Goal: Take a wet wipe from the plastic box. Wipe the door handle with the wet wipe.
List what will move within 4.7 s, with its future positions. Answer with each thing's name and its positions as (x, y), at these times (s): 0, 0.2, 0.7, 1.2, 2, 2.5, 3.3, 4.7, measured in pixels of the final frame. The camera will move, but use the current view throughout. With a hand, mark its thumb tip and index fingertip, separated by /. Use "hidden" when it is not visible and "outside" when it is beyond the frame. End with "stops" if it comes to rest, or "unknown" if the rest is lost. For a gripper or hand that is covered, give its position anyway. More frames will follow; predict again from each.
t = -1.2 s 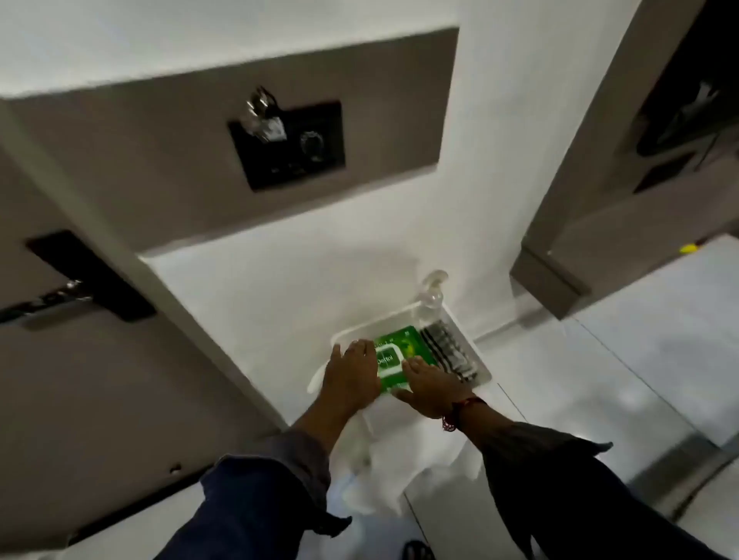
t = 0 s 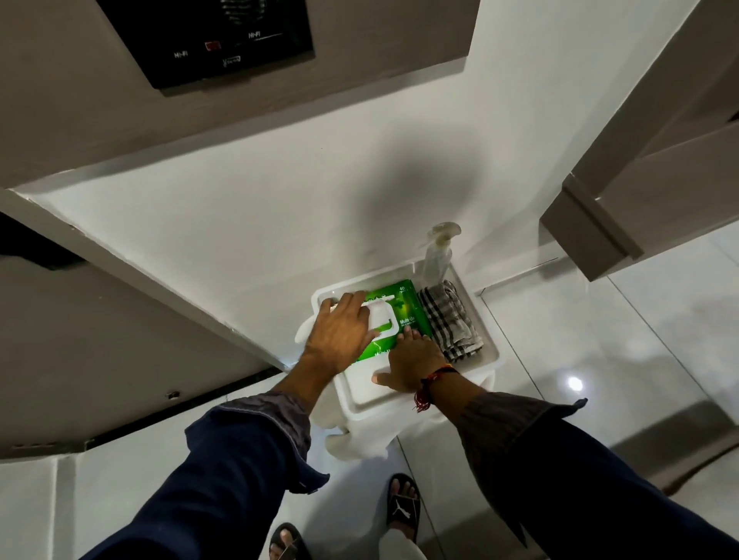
white wet wipe: hidden hidden (370, 330) (303, 325) outside outside outside outside
left hand: (368, 331)/(357, 312) (353, 339)/(354, 323) (354, 334)/(352, 330) (281, 332)/(283, 345) outside outside outside outside
right hand: (375, 371)/(400, 327) (377, 371)/(401, 327) (404, 333)/(408, 333) (385, 363)/(370, 324) outside outside outside outside

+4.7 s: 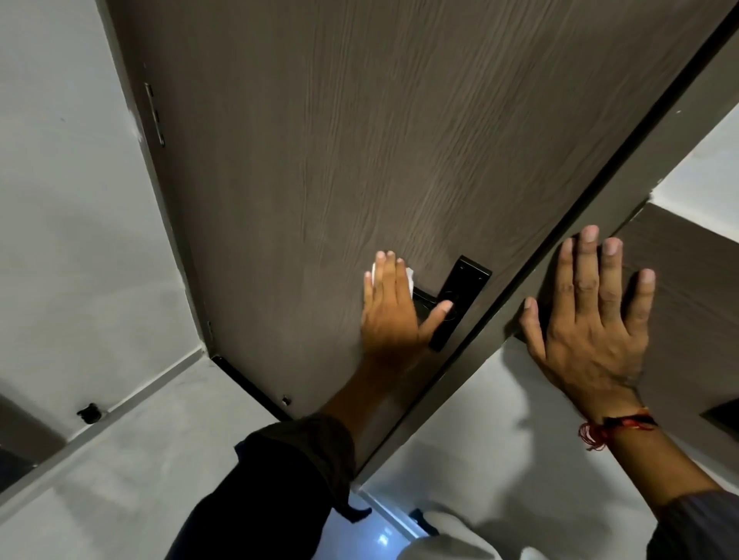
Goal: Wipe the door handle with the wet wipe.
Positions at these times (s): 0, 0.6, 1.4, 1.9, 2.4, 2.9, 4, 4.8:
white wet wipe: (394, 278) (438, 311) (433, 317) (444, 314) (436, 302) (433, 310) (461, 312) (433, 342)
left hand: (445, 302)/(399, 264) (475, 354)/(441, 296) (468, 347)/(421, 302) (486, 330)/(424, 301) (477, 305)/(414, 296) (477, 318)/(413, 300) (491, 347)/(450, 293) (401, 304)/(417, 293)
right hand: (541, 293)/(588, 239) (540, 291)/(588, 239) (537, 292)/(585, 239) (538, 292)/(586, 239) (536, 292)/(585, 239) (536, 292)/(585, 239) (524, 304)/(563, 249) (452, 361)/(443, 351)

